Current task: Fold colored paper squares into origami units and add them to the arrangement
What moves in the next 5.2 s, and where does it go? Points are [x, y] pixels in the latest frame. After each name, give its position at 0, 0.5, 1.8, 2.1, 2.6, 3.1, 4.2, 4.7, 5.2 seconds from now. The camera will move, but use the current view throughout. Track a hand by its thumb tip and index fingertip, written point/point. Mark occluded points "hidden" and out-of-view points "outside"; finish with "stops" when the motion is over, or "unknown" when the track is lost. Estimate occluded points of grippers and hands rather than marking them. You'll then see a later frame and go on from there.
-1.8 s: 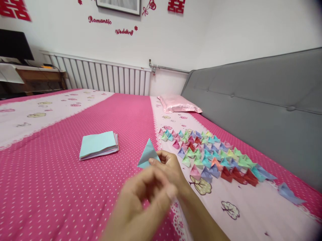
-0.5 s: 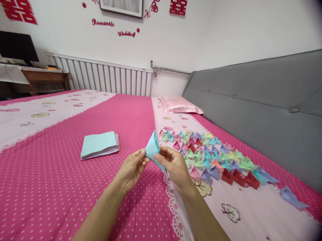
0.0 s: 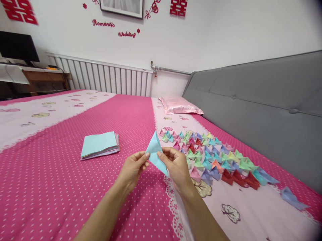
light blue folded paper: [156, 153] [158, 161] [160, 164] [161, 163] [160, 161] [151, 162] [158, 173] [162, 170] [165, 167]
left hand: [152, 154]/[151, 156] [153, 156]/[152, 161] [153, 155]/[152, 163] [155, 155]/[157, 164] [167, 168]/[156, 147] [148, 162]/[153, 148] [159, 168]/[162, 158] [162, 171]/[167, 164] [166, 186]/[162, 196]
right hand: [159, 153]/[157, 149] [165, 146]/[161, 149] [157, 161]/[155, 150] [155, 160]/[154, 152] [162, 156]/[158, 154] [162, 157]/[153, 150] [159, 153]/[155, 156] [164, 150]/[161, 154] [168, 148]/[165, 152]

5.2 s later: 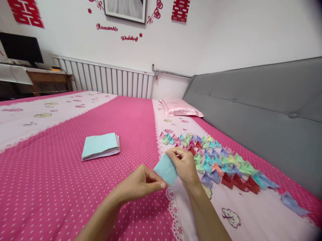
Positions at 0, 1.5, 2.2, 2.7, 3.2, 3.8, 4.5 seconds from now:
light blue folded paper: [166, 169] [152, 162] [152, 171] [151, 185] [146, 183] [147, 183] [150, 190]
left hand: [167, 188]/[163, 197] [153, 154]/[157, 164] [147, 152]/[156, 152] [147, 159]/[154, 152] [140, 157]/[152, 149] [141, 158]/[150, 149] [145, 164]/[152, 148]
right hand: [169, 150]/[166, 154] [170, 149]/[169, 153] [160, 156]/[158, 147] [151, 164]/[155, 148] [153, 171]/[151, 164] [152, 169]/[152, 157] [156, 174]/[150, 167]

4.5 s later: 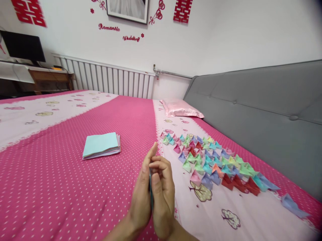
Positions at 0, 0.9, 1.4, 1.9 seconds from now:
light blue folded paper: [151, 189] [167, 198] [171, 202] [163, 195]
left hand: [146, 164]/[153, 148] [160, 184]/[172, 164] [167, 193]/[172, 163] unknown
right hand: [157, 174]/[152, 167] [174, 174]/[174, 148] unknown

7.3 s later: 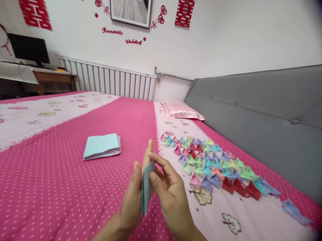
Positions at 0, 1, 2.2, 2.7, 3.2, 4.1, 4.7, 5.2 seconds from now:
light blue folded paper: [147, 187] [160, 165] [157, 165] [159, 166] [163, 170] [163, 169] [162, 169] [162, 166]
left hand: [139, 159]/[151, 146] [156, 158]/[165, 163] [151, 155]/[160, 160] [151, 156]/[161, 163] [155, 160]/[165, 171] [161, 164]/[165, 174] [156, 158]/[162, 175] [154, 155]/[164, 164]
right hand: [153, 173]/[152, 155] [171, 160]/[167, 149] [168, 181]/[163, 161] [165, 176]/[161, 161] [165, 169]/[163, 165] [165, 166]/[171, 164] [170, 161]/[174, 151] [175, 157]/[174, 152]

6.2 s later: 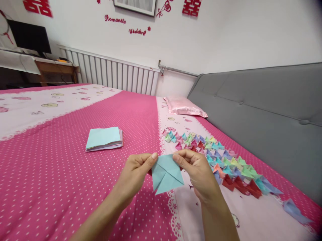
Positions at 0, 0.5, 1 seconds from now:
light blue folded paper: [167, 173] [163, 155] [161, 145]
left hand: [159, 153]/[162, 175] [171, 167]/[167, 165] [158, 156]/[158, 157]
right hand: [175, 154]/[170, 157] [177, 148]/[178, 147] [173, 150]/[175, 144]

